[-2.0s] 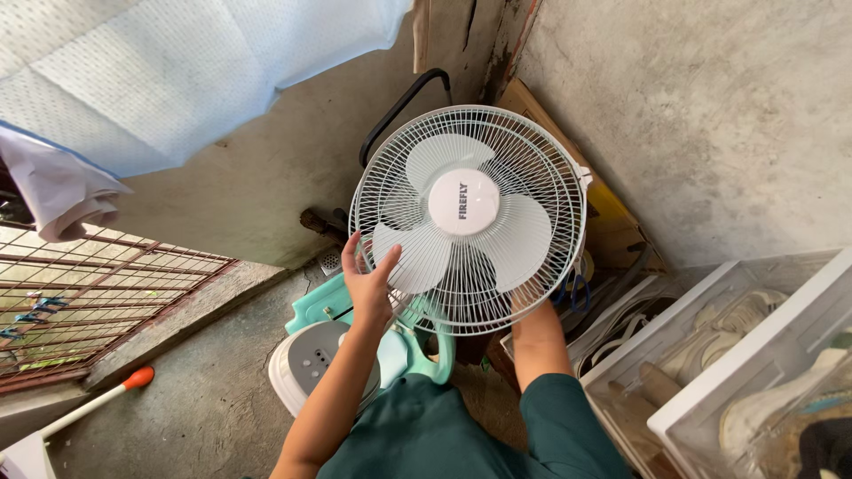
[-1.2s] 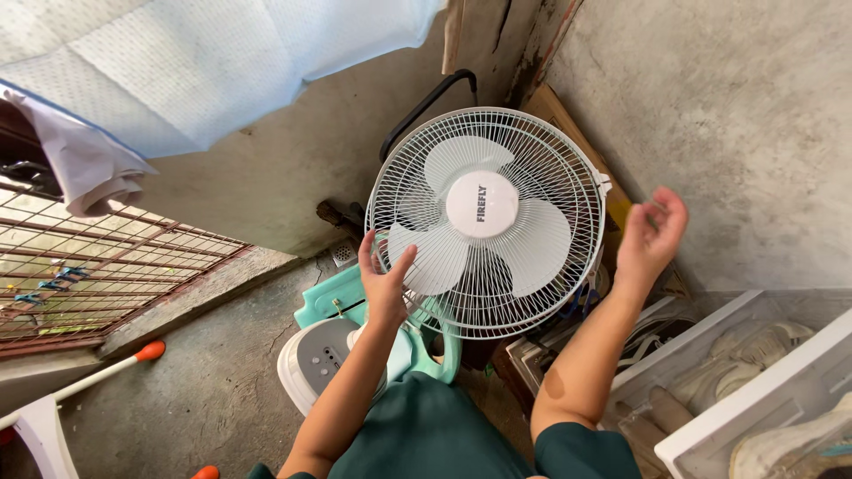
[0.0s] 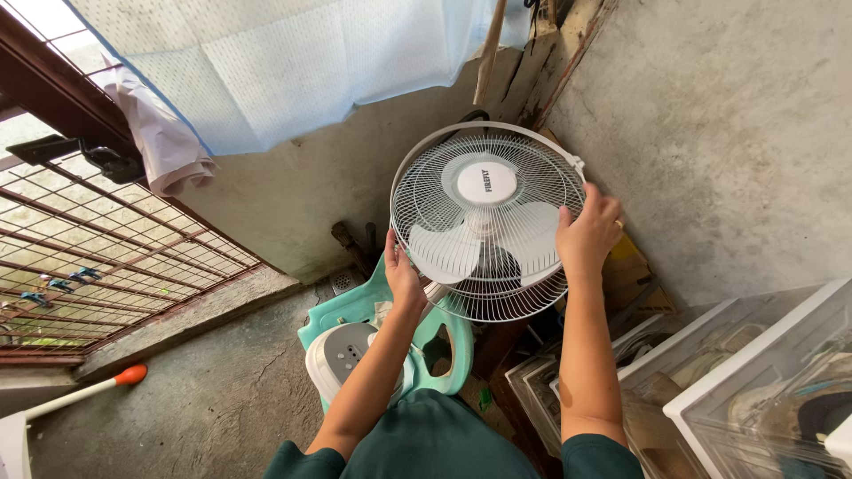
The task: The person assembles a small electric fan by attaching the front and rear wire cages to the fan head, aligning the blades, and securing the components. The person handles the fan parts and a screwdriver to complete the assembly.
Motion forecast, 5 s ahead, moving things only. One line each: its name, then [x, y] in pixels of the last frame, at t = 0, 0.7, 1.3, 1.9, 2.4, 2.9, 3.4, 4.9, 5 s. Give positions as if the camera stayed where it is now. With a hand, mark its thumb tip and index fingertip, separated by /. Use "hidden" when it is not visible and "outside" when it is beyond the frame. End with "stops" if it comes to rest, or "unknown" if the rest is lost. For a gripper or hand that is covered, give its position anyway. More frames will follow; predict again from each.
white electric fan with blades and rear cage: [477, 237] [478, 234] [473, 236] [472, 237] [451, 227] [418, 211] [407, 215] [454, 231] [460, 234]
front wire cage with round logo cap: [486, 193] [498, 179] [489, 177] [472, 177] [470, 215] [664, 205] [534, 218] [498, 205] [501, 206]
white plastic cage retaining ring: [487, 213] [494, 216] [491, 220] [496, 215] [466, 211] [434, 194] [428, 191] [475, 212] [480, 214]
left hand: [400, 247]/[394, 230] [421, 257]/[393, 224] [419, 268]/[390, 228] [415, 260]/[388, 230] [400, 247]/[371, 222] [371, 243]/[339, 217] [359, 257]/[323, 230] [397, 263]/[361, 233] [399, 263]/[364, 233]
right hand: [557, 210]/[591, 188] [549, 214]/[588, 203] [527, 212]/[590, 194] [512, 240]/[511, 204] [612, 270]/[594, 232] [634, 268]/[644, 247] [521, 245]/[520, 229] [491, 268]/[490, 261] [490, 267]/[489, 260]

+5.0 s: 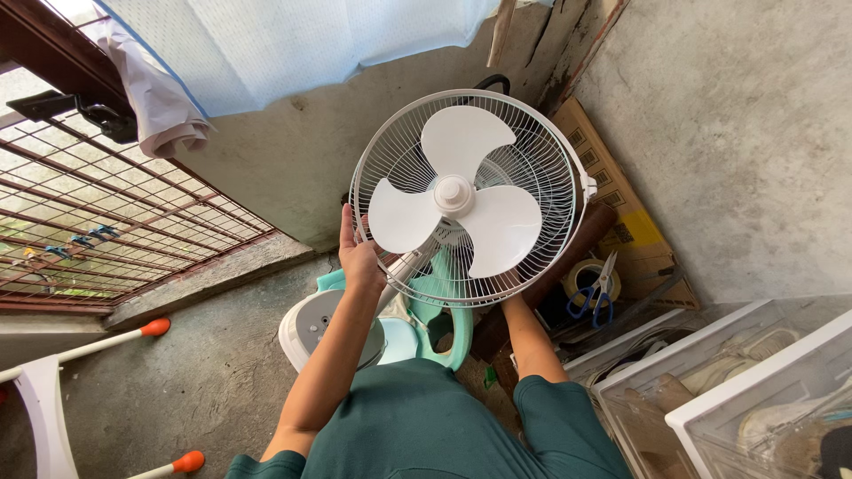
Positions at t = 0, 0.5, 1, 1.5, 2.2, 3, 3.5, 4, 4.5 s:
white electric fan with blades and rear cage: [446, 216] [444, 220] [459, 228] [464, 229] [466, 238] [467, 230] [474, 236] stops
white plastic cage retaining ring: [469, 197] [466, 203] [484, 212] [490, 213] [566, 189] [615, 154] [485, 225] [502, 229] [491, 228]
black-handled screwdriver: hidden hidden hidden [644, 159] [681, 271] [438, 362] [422, 352] [486, 414] [444, 391]
left hand: [379, 241]/[346, 206] [380, 245]/[347, 209] [397, 246]/[367, 209] [401, 242]/[372, 208] [371, 237]/[389, 216] [370, 236]/[390, 214] [365, 232]/[400, 211] [412, 239]/[395, 207] [410, 253]/[397, 210]
right hand: [480, 252]/[480, 246] [490, 247]/[491, 243] [568, 259]/[570, 259] [611, 163]/[623, 153] [646, 256]/[640, 251] [515, 301]/[512, 304] [469, 298]/[465, 300] [520, 322]/[499, 325] [474, 316]/[459, 330]

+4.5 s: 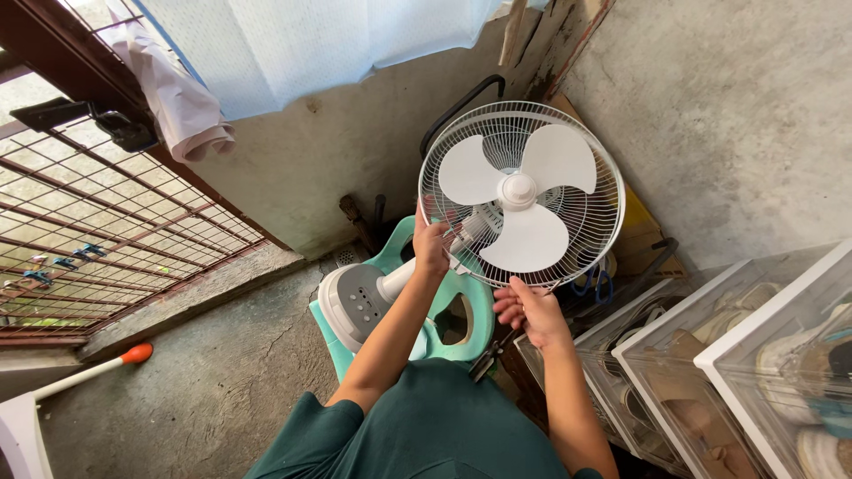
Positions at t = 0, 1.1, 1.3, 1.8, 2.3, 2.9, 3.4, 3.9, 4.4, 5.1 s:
white electric fan with blades and rear cage: [502, 209] [496, 199] [497, 200] [502, 203] [502, 203] [502, 205] [507, 204] [532, 181] [536, 192] [533, 185]
white plastic cage retaining ring: [522, 196] [516, 185] [516, 188] [523, 188] [520, 192] [522, 191] [526, 190] [554, 165] [550, 176] [546, 166]
black-handled screwdriver: [494, 353] hidden hidden [642, 229] [632, 229] [632, 229] [636, 236] [677, 175] [651, 205] hidden
left hand: [446, 229]/[428, 191] [440, 227]/[413, 179] [440, 219]/[412, 180] [432, 204]/[418, 179] [422, 201]/[415, 183] [422, 201]/[416, 181] [425, 203]/[422, 181] [458, 194]/[445, 174] [479, 222]/[457, 171] [476, 212]/[456, 170]
right hand: [515, 279]/[500, 295] [598, 194]/[586, 195] [608, 195]/[595, 197] [622, 211]/[621, 207] [619, 208]/[617, 199] [622, 208]/[621, 197] [620, 218]/[623, 205] [657, 171]/[665, 160] [633, 197]/[637, 187] [633, 195]/[628, 181]

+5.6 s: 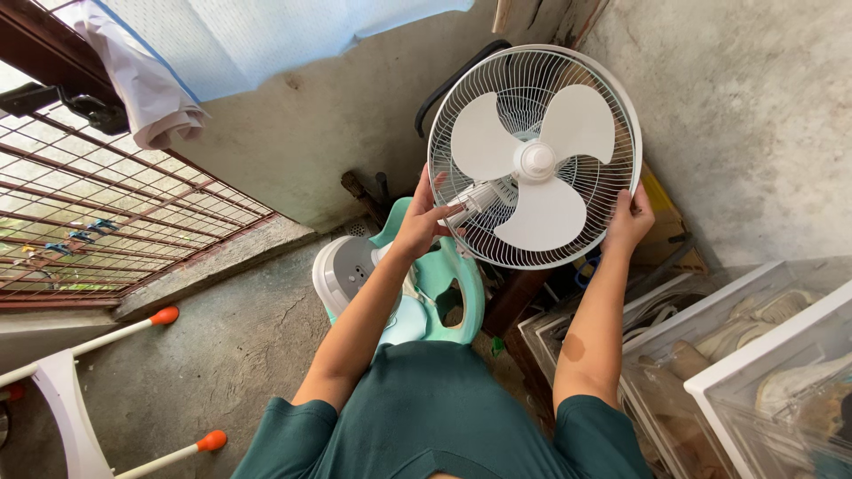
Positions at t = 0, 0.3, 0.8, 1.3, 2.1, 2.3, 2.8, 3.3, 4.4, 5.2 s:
white electric fan with blades and rear cage: [518, 180] [510, 175] [506, 177] [504, 180] [489, 181] [488, 182] [482, 185] [419, 228] [359, 319] [330, 332]
white plastic cage retaining ring: [535, 157] [525, 158] [523, 160] [520, 161] [505, 157] [501, 157] [495, 159] [431, 192] [368, 316] [346, 337]
left hand: [447, 209]/[431, 160] [437, 201]/[421, 160] [421, 185]/[415, 161] [411, 178]/[414, 167] [408, 186]/[420, 182] [408, 190]/[422, 186] [404, 198]/[421, 194] [377, 272]/[376, 243] [342, 344]/[328, 329] [305, 317]/[299, 290]
right hand: [626, 189]/[631, 175] [620, 186]/[626, 173] [618, 186]/[628, 164] [618, 184]/[628, 162] [607, 168]/[614, 147] [603, 167]/[610, 145] [597, 165]/[604, 143] [521, 178]/[524, 168] [430, 296]/[425, 287] [402, 317]/[411, 306]

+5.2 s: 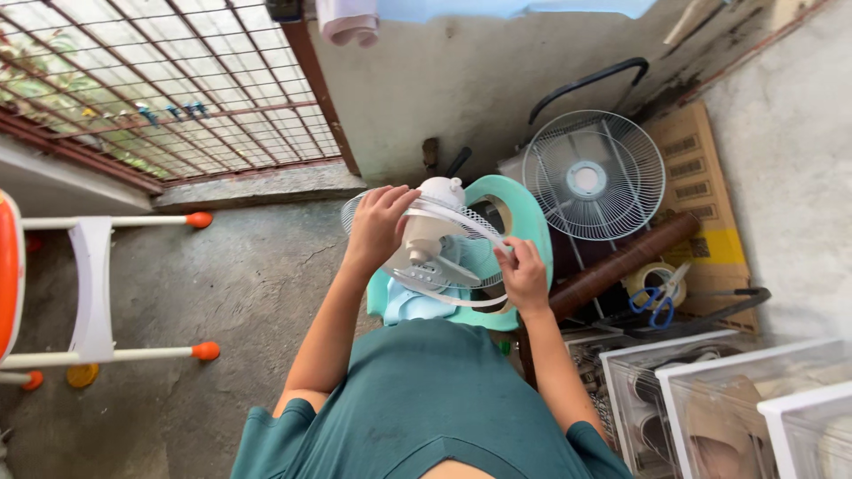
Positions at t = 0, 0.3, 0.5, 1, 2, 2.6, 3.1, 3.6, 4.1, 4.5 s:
white electric fan with blades and rear cage: [426, 241] [432, 232] [434, 231] [438, 231] [424, 245] [423, 257] stops
front wire cage with round logo cap: [591, 176] [591, 176] [591, 176] [585, 179] [582, 185] [643, 168] [657, 210] [665, 225] [655, 242] [653, 231]
white plastic cage retaining ring: [439, 250] [447, 245] [450, 245] [442, 235] [433, 248] [431, 252] [429, 245] [425, 247] [421, 243] [421, 241]
black-handled screwdriver: hidden hidden hidden [566, 281] [566, 281] [648, 306] [671, 359] [672, 404] [661, 412] [663, 401]
left hand: [408, 218]/[418, 189] [424, 208]/[432, 189] [415, 201]/[431, 191] [418, 196]/[434, 187] [415, 209]/[428, 197] [432, 210]/[438, 205] [433, 210]/[436, 204] [431, 204]/[438, 199] [432, 206]/[445, 198] [433, 202]/[446, 193]
right hand: [495, 249]/[505, 243] [482, 263]/[491, 252] [494, 266]/[500, 248] [587, 214]/[582, 218] [590, 234]/[587, 227] [715, 217]/[706, 217] [742, 298]/[734, 284] [763, 342]/[752, 324] [739, 354]/[732, 338] [750, 352]/[739, 337]

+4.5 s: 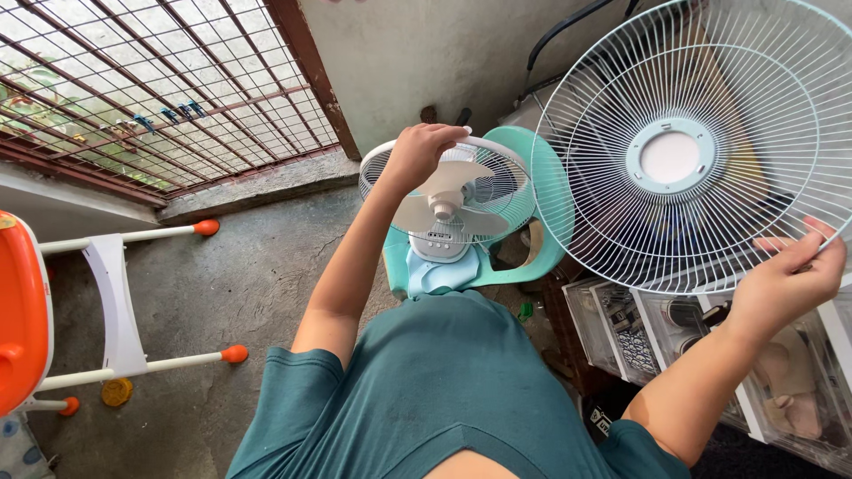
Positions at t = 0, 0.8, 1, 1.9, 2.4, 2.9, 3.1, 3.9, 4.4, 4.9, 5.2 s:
front wire cage with round logo cap: [683, 152] [684, 144] [689, 141] [677, 153] [664, 180] [672, 151] [665, 125] [671, 118] [690, 108] [678, 129] [674, 173]
black-handled screwdriver: [719, 313] [704, 301] [698, 300] [691, 301] [679, 307] [636, 279] [623, 240] [618, 235] [628, 231] [661, 247] [706, 295]
right hand: [812, 246]/[798, 233] [798, 236]/[789, 220] [795, 235]/[789, 219] [775, 230]/[770, 217] [755, 229]/[783, 216] [740, 211]/[746, 208] [701, 189]/[696, 186] [699, 188]/[716, 183] [711, 193]/[731, 185] [754, 187]/[774, 168] [750, 173]/[748, 182]

